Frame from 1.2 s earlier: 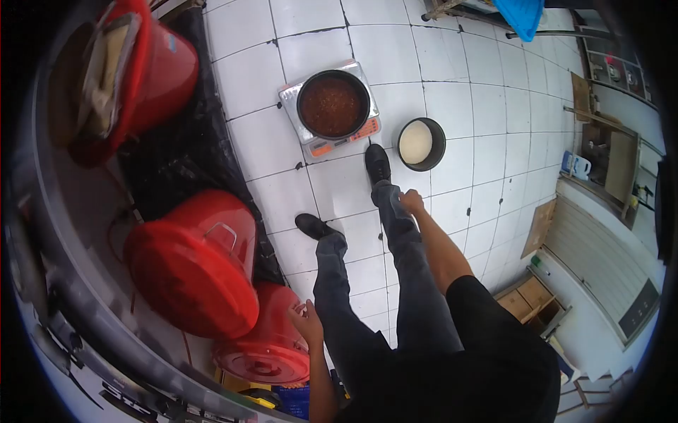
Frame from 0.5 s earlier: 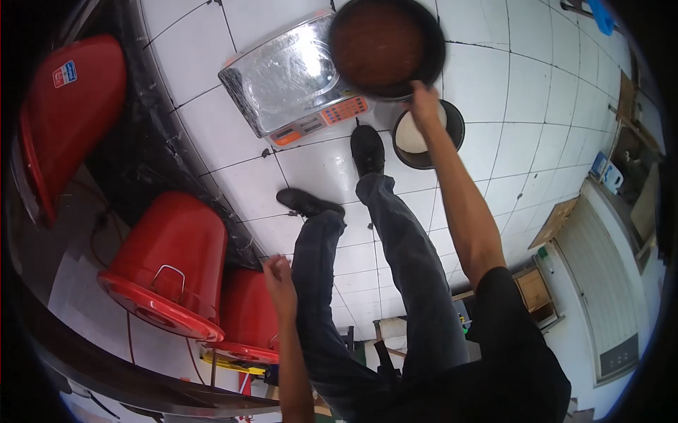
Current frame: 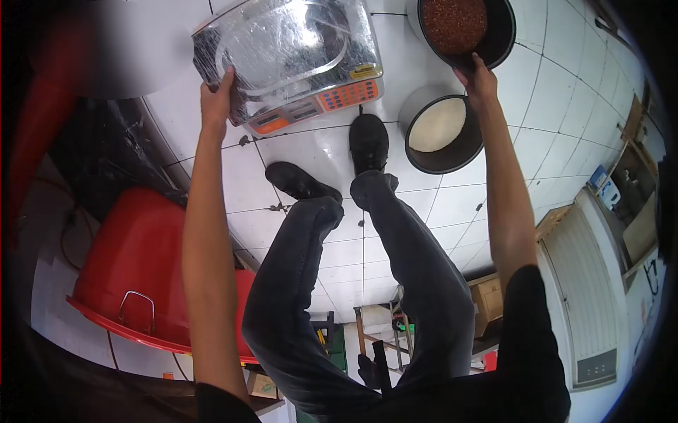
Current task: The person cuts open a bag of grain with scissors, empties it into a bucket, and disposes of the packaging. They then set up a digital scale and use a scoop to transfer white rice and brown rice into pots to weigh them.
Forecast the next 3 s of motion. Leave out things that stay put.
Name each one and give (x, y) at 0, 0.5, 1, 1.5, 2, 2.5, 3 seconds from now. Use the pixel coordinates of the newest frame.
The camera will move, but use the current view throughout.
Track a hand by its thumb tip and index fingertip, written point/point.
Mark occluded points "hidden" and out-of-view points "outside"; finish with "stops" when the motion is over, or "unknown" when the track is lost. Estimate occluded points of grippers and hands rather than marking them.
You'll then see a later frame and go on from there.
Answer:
steel digital scale with orange keypad: (290, 58) (303, 56) (295, 48) (226, 336) (163, 362) (156, 360) (151, 378)
left hand: (227, 70)/(218, 79) (235, 71)/(222, 74) (227, 83)/(219, 75) (229, 397)/(221, 369) (181, 391)/(178, 373) (179, 390)/(176, 373) (364, 269)/(337, 252)
right hand: (471, 58)/(465, 58) (374, 94)/(384, 86) (364, 12)/(361, 9) (238, 367)/(250, 293) (107, 374)/(106, 353) (108, 363)/(104, 346) (485, 103)/(495, 111)

